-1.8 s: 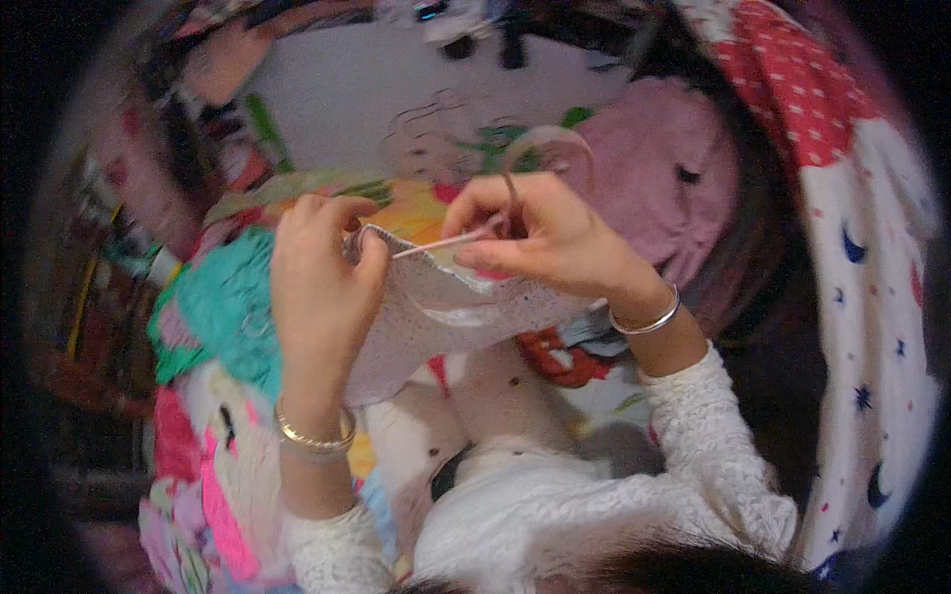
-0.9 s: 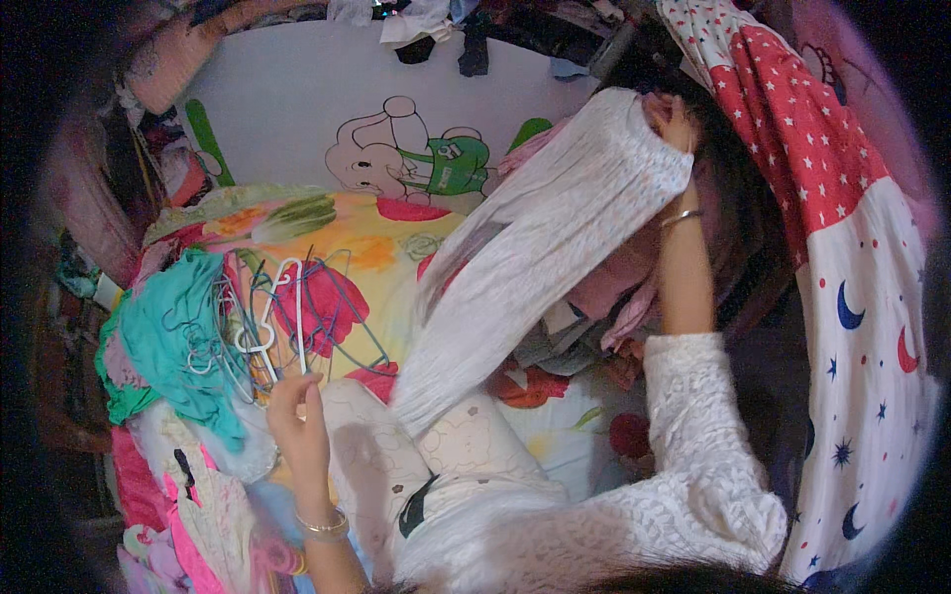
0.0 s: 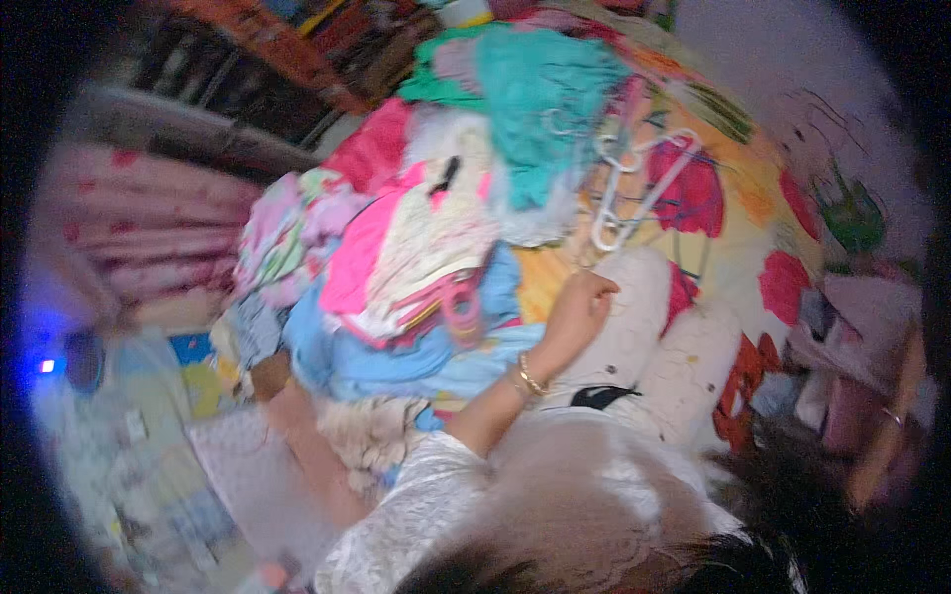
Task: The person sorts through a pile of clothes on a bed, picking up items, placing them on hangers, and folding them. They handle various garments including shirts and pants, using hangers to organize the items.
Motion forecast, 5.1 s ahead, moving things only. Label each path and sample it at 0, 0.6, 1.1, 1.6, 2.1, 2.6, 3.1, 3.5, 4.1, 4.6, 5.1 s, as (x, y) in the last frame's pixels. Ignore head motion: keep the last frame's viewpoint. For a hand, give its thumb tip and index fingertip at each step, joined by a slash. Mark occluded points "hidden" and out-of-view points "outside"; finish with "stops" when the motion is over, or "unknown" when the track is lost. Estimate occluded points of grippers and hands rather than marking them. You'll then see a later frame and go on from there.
white speckled pants on a hanger: (897, 347) (883, 332) stops
cream lace underwear: (438, 223) (438, 223) (437, 244) (393, 221) (397, 251) (527, 289) (594, 313) (451, 54) (466, 70) stops
pink plastic hanger: (461, 301) (461, 301) (461, 301) (461, 301) (427, 307) (557, 363) (764, 296) (760, 338) (732, 226) (673, 171) (728, 126)
bunch of white and blue hangers: (639, 178) (639, 178) (639, 178) (639, 178) (639, 178) (639, 178) (639, 178) (639, 178) (639, 178) (617, 155) (671, 125)
left hand: (600, 296)/(607, 288) (433, 324)/(436, 287) (428, 320)/(422, 300) (330, 290)/(325, 277) (395, 315)/(392, 303) (496, 344)/(506, 322) (510, 325)/(527, 322) outside (552, 175)/(542, 179) (597, 169)/(595, 176) (655, 166)/(658, 163)

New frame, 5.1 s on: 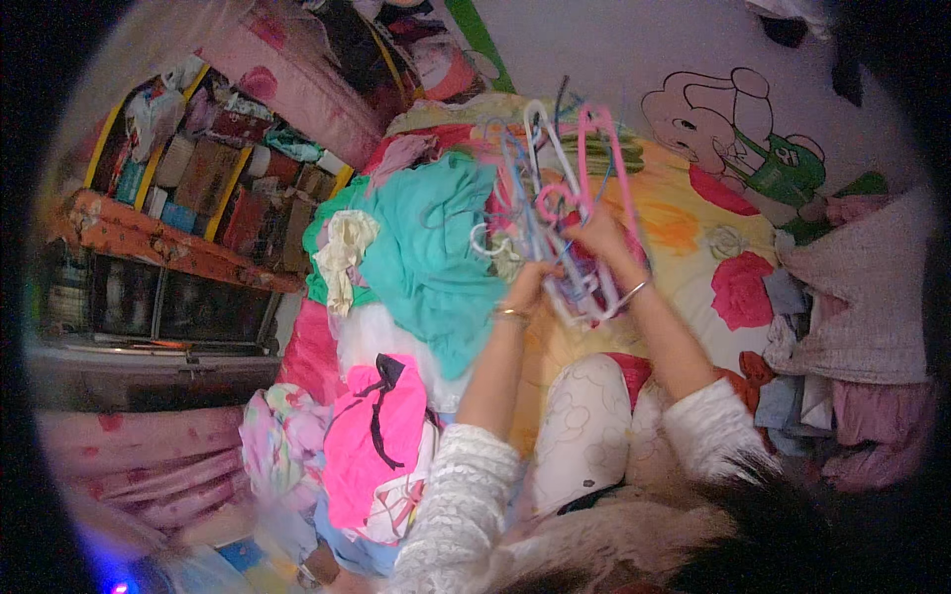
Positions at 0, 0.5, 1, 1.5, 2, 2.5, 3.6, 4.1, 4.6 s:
pink plastic hanger: (602, 186) (675, 192) (659, 215) stops
bunch of white and blue hangers: (547, 215) (611, 193) (595, 226) stops
hot pink shorts with black bow: (374, 434) (374, 434) (374, 437) (421, 460) (565, 451) (569, 443) (342, 290) stops
thin pink wire hanger: hidden hidden hidden (479, 542) (565, 579) (728, 446) (701, 321) (649, 315) (649, 315)
white underwear: (398, 505) (398, 505) (398, 505) (398, 505) (398, 505) (398, 505) (398, 505) (376, 478) (420, 506)
pink plastic hanger: hidden hidden hidden hidden (432, 505) (432, 505) (432, 505) (429, 506) (466, 564)
left hand: (550, 271)/(552, 264) (617, 330)/(609, 313) (381, 505)/(369, 494) (433, 540)/(423, 525) (526, 531)/(525, 512) (461, 492)/(469, 488) (398, 518)/(380, 514) (394, 515)/(377, 515) (403, 545)/(407, 529)
right hand: (558, 236)/(569, 217) (683, 219)/(679, 198) (674, 334)/(672, 314) (550, 482)/(556, 442) (611, 512)/(605, 506) (799, 411)/(792, 425) (656, 282)/(654, 255) (614, 359)/(607, 331) (509, 503)/(475, 504)

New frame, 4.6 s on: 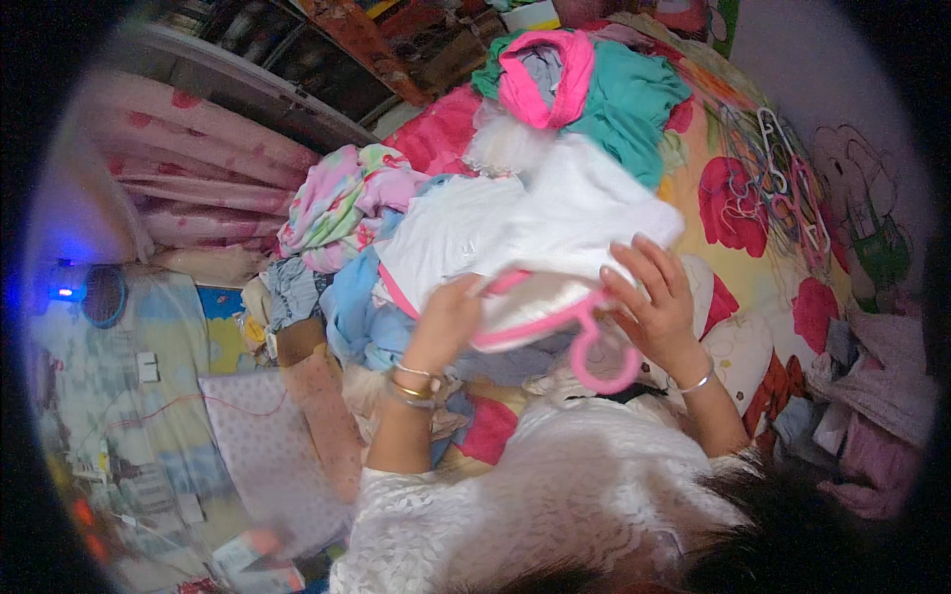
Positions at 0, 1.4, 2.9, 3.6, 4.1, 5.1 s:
white underwear: (572, 230) (553, 384) (553, 384) (553, 384) (625, 366) (616, 62)
pink plastic hanger: (572, 324) (813, 187) (798, 179) stops
white underwear: (443, 238) (467, 238) (553, 299) (554, 305) (630, 336) (627, 62)
yellow plastic hanger: hidden (503, 283) (600, 381) (598, 349) (860, 174) (809, 233)
left hand: (470, 299)/(483, 288) (480, 323)/(480, 300) (493, 292)/(485, 275) (482, 280)/(476, 257) (591, 361)/(599, 339) (458, 323)/(458, 274)
right hand: (628, 299)/(617, 267) (791, 233)/(808, 210) (593, 350)/(563, 313) (666, 363)/(638, 358) (834, 189)/(846, 172) (725, 314)/(732, 283)

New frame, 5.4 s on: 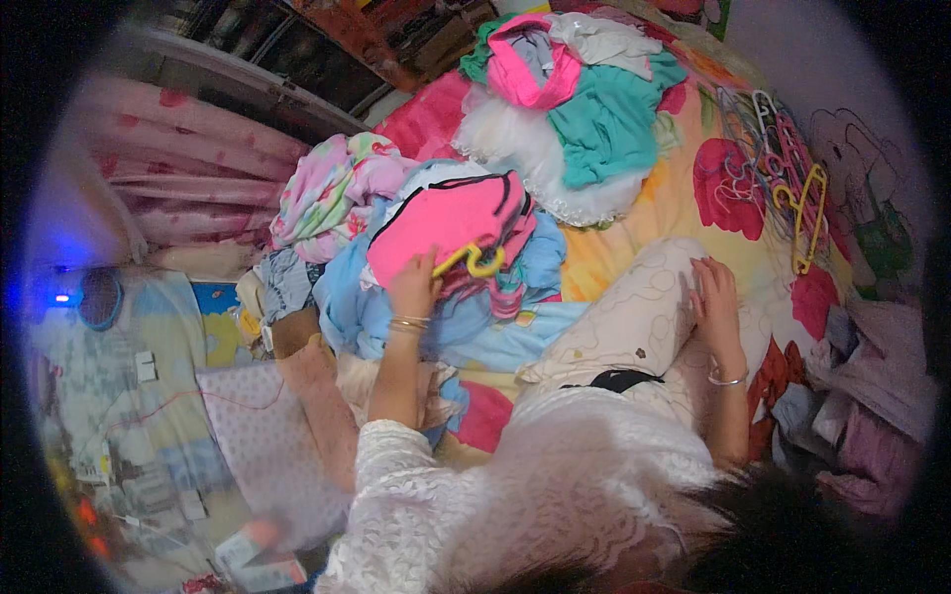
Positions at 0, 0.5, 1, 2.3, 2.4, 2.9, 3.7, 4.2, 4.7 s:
stack of pink, white and blue underwear: (450, 230) (476, 220) (602, 319) (653, 334) (654, 336) (674, 335) (663, 334) (654, 339) (675, 331)
bunch of yellow, purple and teal hangers: (473, 261) (472, 185) (677, 287) (741, 313) (758, 305) (816, 260) (733, 288) (875, 318) (790, 165)
left hand: (436, 282)/(435, 246) (429, 236)/(436, 203) (625, 284)/(619, 236) (591, 229)/(584, 255) (593, 232)/(586, 255) (628, 251)/(620, 255) (658, 305)/(663, 294) (621, 272)/(618, 268) (639, 336)/(654, 273)
right hand: (697, 295)/(699, 262) (635, 269)/(637, 219) (680, 302)/(683, 276) (747, 339)/(737, 336) (770, 334)/(760, 330) (830, 275)/(820, 257) (707, 331)/(699, 341) (843, 320)/(847, 307) (799, 201)/(809, 168)

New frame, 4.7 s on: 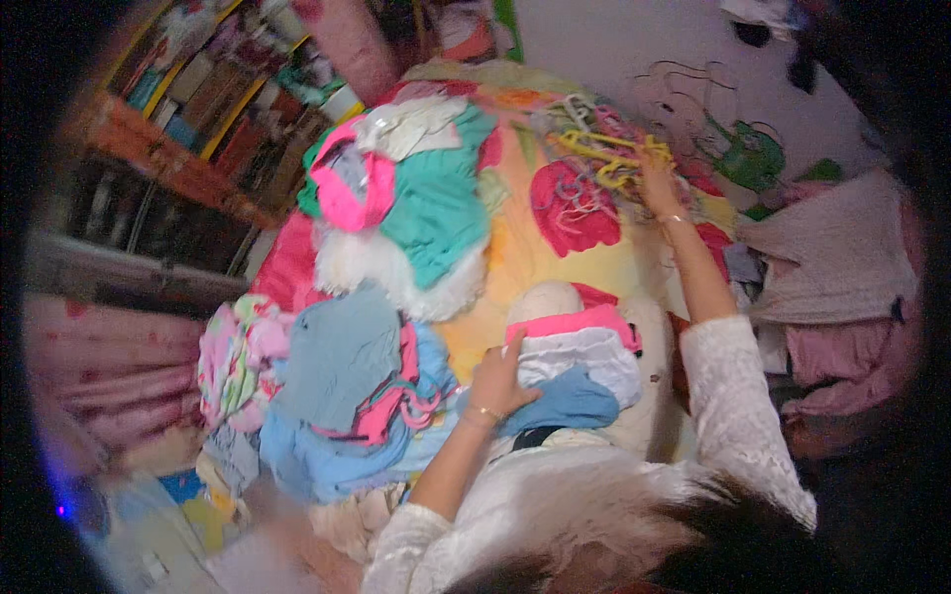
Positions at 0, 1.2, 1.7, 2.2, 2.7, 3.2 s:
stack of pink, white and blue underwear: (572, 368) (372, 172) stops
gray-blue and dark underwear on teal hangers: (342, 361) (342, 361) (332, 346) (338, 358) (357, 352) (507, 368)
left hand: (538, 392)/(524, 334) (374, 410)/(362, 390) (329, 388)/(319, 376) (367, 395)/(347, 375) (331, 385)/(317, 363) (459, 355)/(421, 302)
right hand: (642, 182)/(637, 147) (619, 334)/(609, 312) (587, 348)/(574, 330) (441, 390)/(429, 383) (391, 360)/(375, 316) (484, 339)/(500, 329)

